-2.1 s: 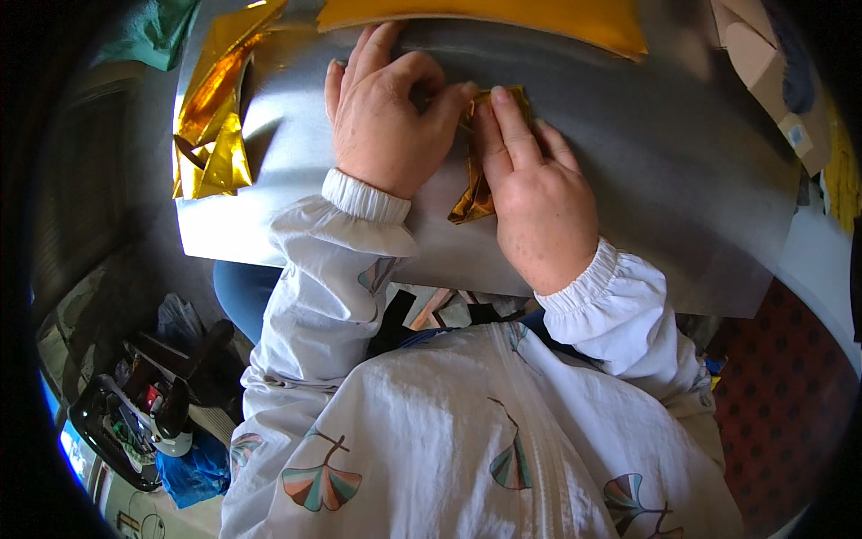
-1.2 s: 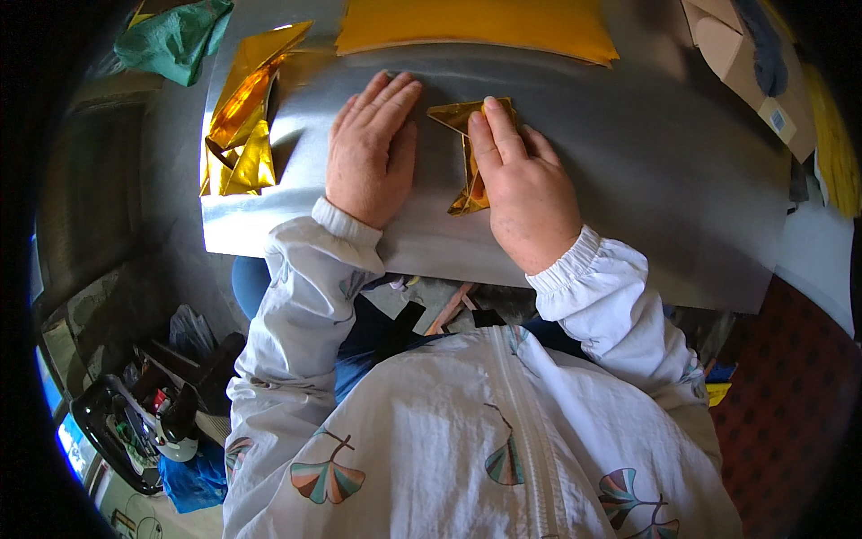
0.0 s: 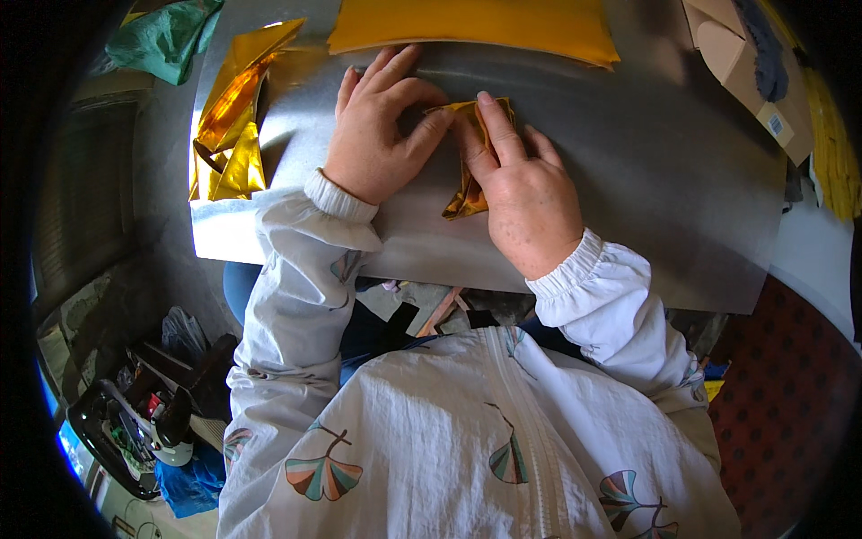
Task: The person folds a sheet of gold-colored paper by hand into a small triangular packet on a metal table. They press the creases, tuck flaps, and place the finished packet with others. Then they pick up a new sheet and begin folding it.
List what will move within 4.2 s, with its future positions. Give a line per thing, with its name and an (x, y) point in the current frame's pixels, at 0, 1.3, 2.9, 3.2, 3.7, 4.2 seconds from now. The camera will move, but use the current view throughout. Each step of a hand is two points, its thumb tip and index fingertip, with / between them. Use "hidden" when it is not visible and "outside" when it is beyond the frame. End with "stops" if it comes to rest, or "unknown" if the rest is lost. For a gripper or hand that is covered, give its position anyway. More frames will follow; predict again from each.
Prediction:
folded gold paper packet: (477, 154) (477, 154) (484, 147) (486, 144) (492, 138) (495, 143)
left hand: (432, 110)/(436, 101) (434, 105)/(409, 106) (453, 201)/(449, 192) (447, 208)/(446, 192) (448, 201)/(442, 190) (451, 202)/(447, 192)
right hand: (496, 170)/(461, 119) (487, 165)/(481, 111) (487, 203)/(463, 148) (492, 198)/(460, 159) (497, 192)/(462, 148) (521, 193)/(525, 126)

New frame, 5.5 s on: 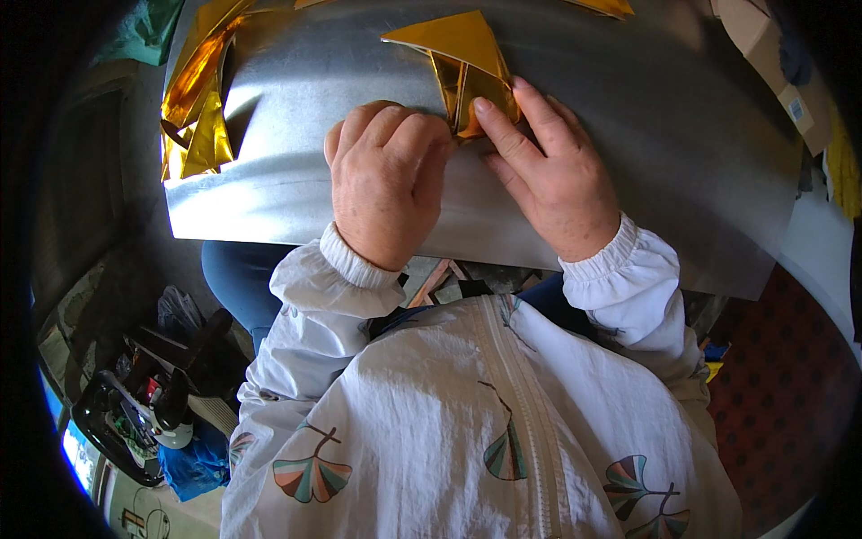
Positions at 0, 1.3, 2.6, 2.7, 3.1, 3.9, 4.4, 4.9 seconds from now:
folded gold paper packet: (466, 75) (470, 72) (461, 65) (461, 65) (462, 64) (466, 67) (473, 66) (488, 76)
left hand: (440, 143)/(443, 136) (434, 141)/(434, 131) (438, 137)/(433, 129) (436, 138)/(433, 129) (436, 139)/(434, 131) (435, 141)/(432, 133) (453, 121)/(482, 73) (453, 112)/(495, 65)
right hand: (493, 156)/(477, 106) (485, 141)/(499, 87) (497, 153)/(474, 101) (492, 150)/(471, 103) (473, 167)/(455, 110) (480, 154)/(469, 94) (482, 159)/(474, 100) (482, 168)/(485, 101)

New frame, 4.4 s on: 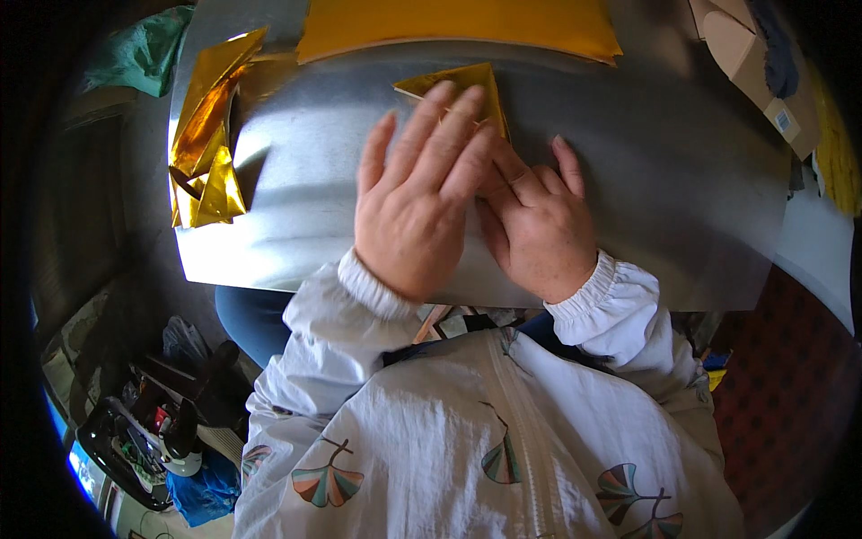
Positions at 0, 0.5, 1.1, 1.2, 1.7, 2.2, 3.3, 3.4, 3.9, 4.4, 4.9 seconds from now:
folded gold paper packet: (471, 119) (486, 128) (503, 135) (504, 136) (503, 135) (502, 136) (500, 137) (498, 138) (495, 142) (505, 162) (512, 243)
left hand: (454, 174)/(481, 128) (454, 164)/(492, 117) (467, 168)/(509, 128) (466, 172)/(506, 130) (468, 169)/(506, 125) (469, 178)/(504, 122) (454, 148)/(495, 97) (450, 140)/(493, 95) (450, 95)/(457, 75) (485, 108)/(484, 108) (537, 172)/(522, 167)
right hand: (483, 207)/(473, 153) (482, 216)/(484, 153) (500, 220)/(497, 168) (505, 220)/(499, 173) (495, 222)/(505, 150) (499, 208)/(515, 135) (512, 148)/(515, 97) (511, 148)/(514, 97) (515, 150)/(516, 102) (514, 149)/(521, 103) (558, 187)/(544, 186)

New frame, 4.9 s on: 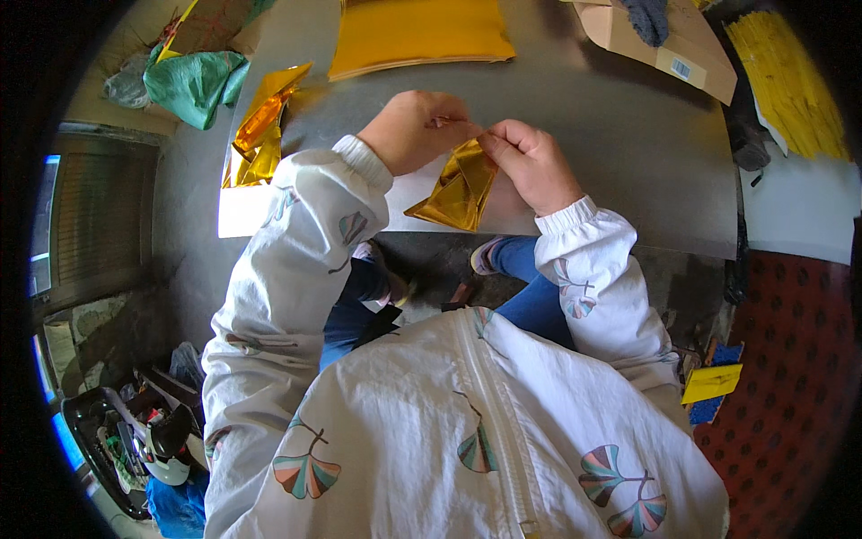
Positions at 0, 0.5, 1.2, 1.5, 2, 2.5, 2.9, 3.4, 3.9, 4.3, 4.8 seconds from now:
folded gold paper packet: (461, 186) (469, 156) (455, 161) (450, 165) (441, 181) (441, 189) (437, 190) (448, 192) (446, 196) (435, 199) (399, 190)
left hand: (463, 128)/(458, 131) (444, 175)/(467, 189) (438, 187)/(453, 189) (446, 187)/(453, 194) (442, 211)/(445, 211) (445, 219)/(448, 216) (440, 219)/(441, 215) (447, 221)/(449, 217) (424, 195)/(443, 207) (384, 172)/(413, 193) (361, 174)/(380, 187)
right hand: (482, 139)/(478, 146) (523, 137)/(507, 146) (494, 156)/(472, 157) (486, 164)/(468, 160) (498, 156)/(474, 165) (498, 153)/(482, 170) (497, 152)/(479, 171) (512, 136)/(488, 165) (472, 187)/(461, 185) (459, 189)/(450, 191) (417, 177)/(412, 183)

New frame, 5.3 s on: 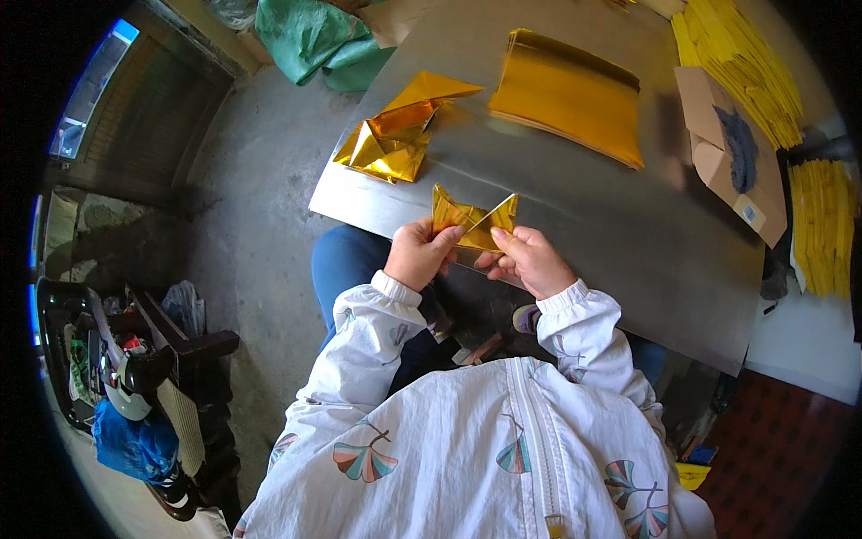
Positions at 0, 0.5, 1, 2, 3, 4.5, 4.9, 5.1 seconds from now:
folded gold paper packet: (474, 224) (418, 191) (412, 188) (414, 186) (417, 183) (382, 191) stops
left hand: (458, 225)/(459, 232) (406, 197)/(403, 210) (399, 191)/(383, 199) (411, 193)/(404, 187) (416, 192)/(413, 182) (348, 186)/(352, 195) (358, 197)/(351, 182) (378, 201)/(360, 172)
right hand: (494, 227)/(482, 239) (447, 191)/(441, 211) (443, 168)/(443, 189) (438, 162)/(440, 181) (456, 185)/(454, 178) (404, 186)/(408, 196) (407, 192)/(411, 197) (404, 194)/(411, 200)

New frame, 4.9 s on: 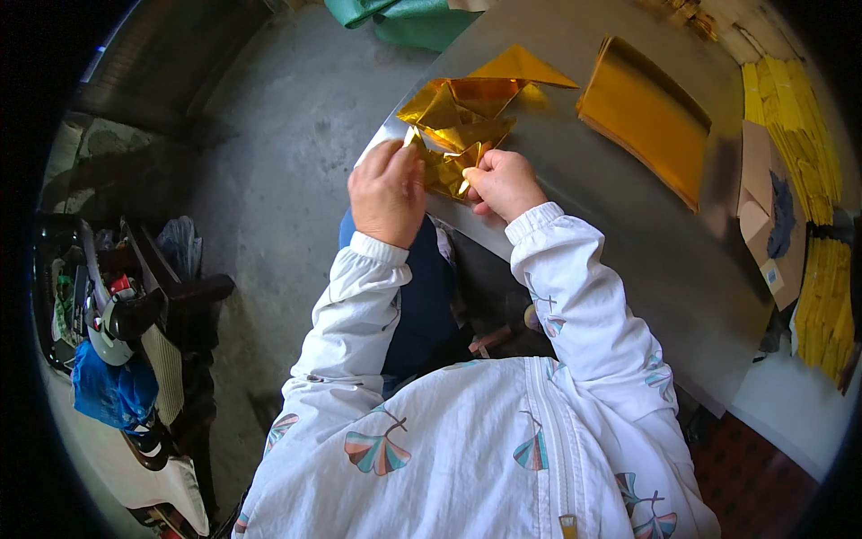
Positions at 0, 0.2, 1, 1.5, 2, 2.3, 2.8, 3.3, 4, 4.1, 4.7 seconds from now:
folded gold paper packet: (442, 168) (443, 172) (440, 159) (426, 160) (445, 165) hidden hidden hidden hidden hidden hidden
left hand: (413, 166)/(408, 148) (433, 175)/(417, 139) (410, 162)/(394, 131) (388, 157)/(370, 129) (450, 140)/(445, 110) (602, 122)/(603, 102) (588, 142)/(595, 112) (589, 137)/(592, 115) (587, 129)/(586, 116) stops
right hand: (467, 173)/(469, 179) (464, 175)/(469, 182) (439, 217)/(439, 178) (427, 220)/(432, 177) (638, 154)/(653, 139) (639, 166)/(648, 156) (640, 165)/(650, 158) (640, 171)/(650, 162) (646, 166)/(653, 161) (648, 164)/(653, 160) (655, 157)/(656, 156)

